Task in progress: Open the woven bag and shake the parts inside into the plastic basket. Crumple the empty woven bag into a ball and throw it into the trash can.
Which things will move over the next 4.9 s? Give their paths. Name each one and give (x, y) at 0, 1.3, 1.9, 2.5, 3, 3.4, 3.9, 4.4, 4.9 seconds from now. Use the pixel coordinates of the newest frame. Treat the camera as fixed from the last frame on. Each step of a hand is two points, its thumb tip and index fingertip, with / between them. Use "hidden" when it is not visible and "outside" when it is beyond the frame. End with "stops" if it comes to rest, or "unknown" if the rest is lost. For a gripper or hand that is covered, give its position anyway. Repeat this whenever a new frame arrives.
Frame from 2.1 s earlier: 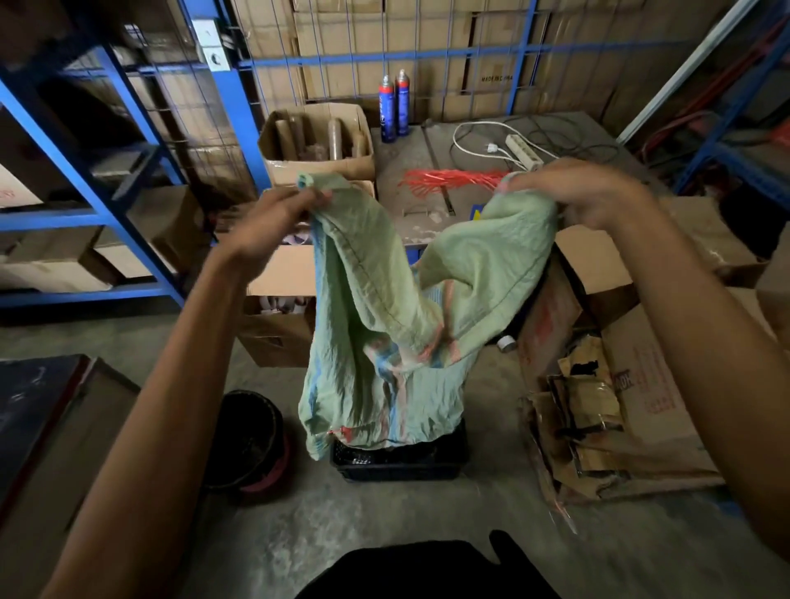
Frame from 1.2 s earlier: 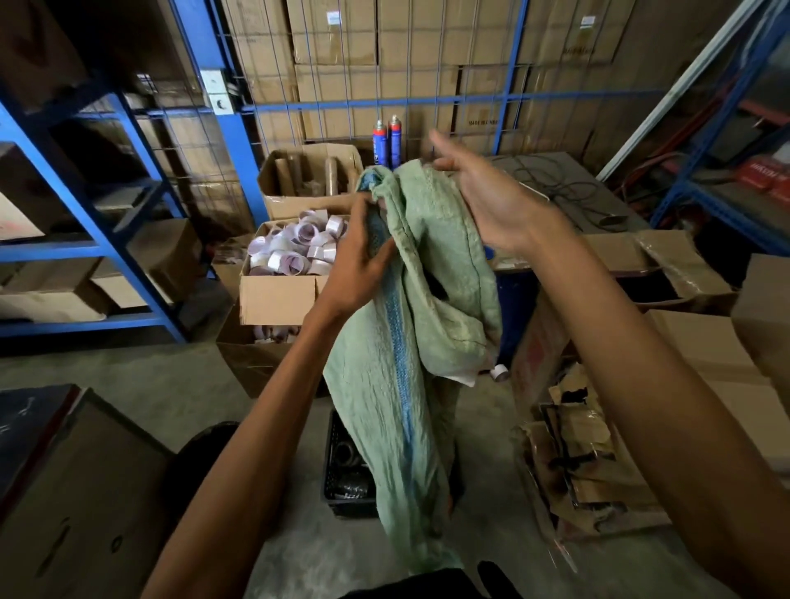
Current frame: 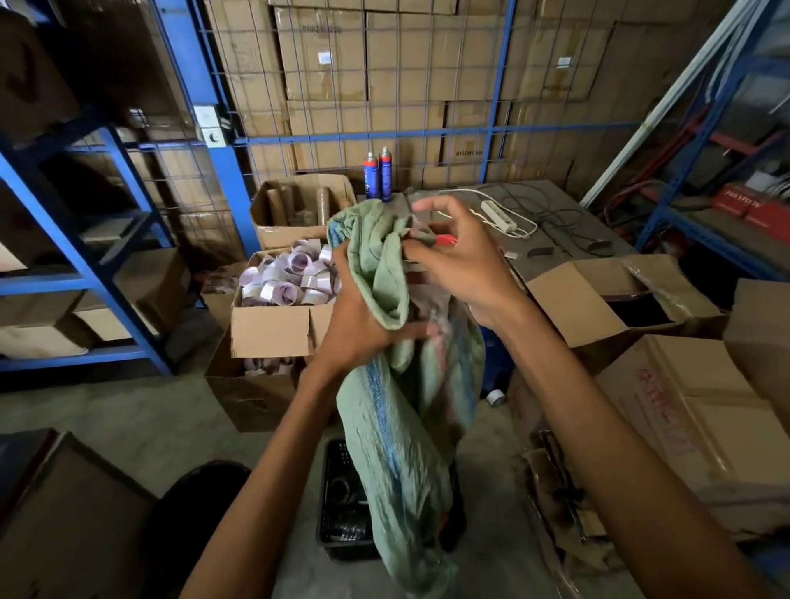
green woven bag: (401, 371) (396, 293) (404, 350) (459, 312) (438, 327) (386, 312) (381, 302) (432, 341) (261, 505)
left hand: (434, 329)/(378, 248) (444, 355)/(423, 342) (416, 297)/(421, 297) (333, 321)/(294, 277) (441, 340)/(419, 302) (369, 291)/(386, 295) (377, 300)/(366, 299) (403, 396)/(366, 313) (240, 524)/(220, 515)
right hand: (398, 244)/(411, 208) (355, 278)/(367, 268) (401, 382)/(435, 301) (484, 279)/(489, 223) (447, 220)/(437, 225) (433, 402)/(447, 279) (430, 353)/(458, 270) (444, 323)/(443, 262) (230, 482)/(233, 420)

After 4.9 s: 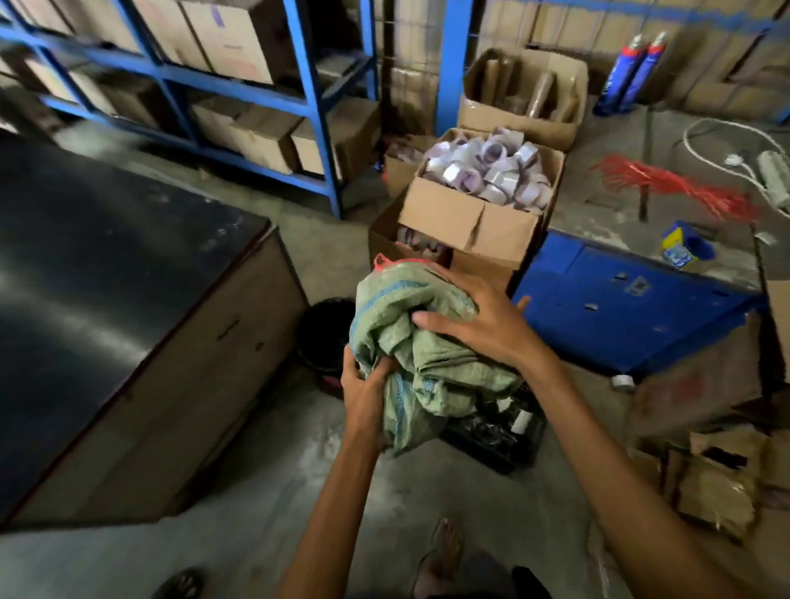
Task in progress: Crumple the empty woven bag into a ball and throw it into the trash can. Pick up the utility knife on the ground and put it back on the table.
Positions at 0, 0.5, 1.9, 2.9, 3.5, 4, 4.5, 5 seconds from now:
green woven bag: (417, 346) (283, 418) (331, 333) (339, 338) stops
left hand: (402, 349)/(380, 336) (271, 423)/(267, 425) (322, 330)/(319, 336) (299, 367)/(295, 363) (239, 556)/(218, 544) (308, 587)/(282, 579) (320, 561)/(300, 556) (319, 565)/(298, 559)
right hand: (414, 314)/(423, 268) (258, 460)/(306, 372) (329, 333)/(341, 315) (330, 343)/(331, 326) (294, 488)/(294, 453) (332, 518)/(331, 493) (333, 519)/(337, 497) (335, 513)/(336, 500)

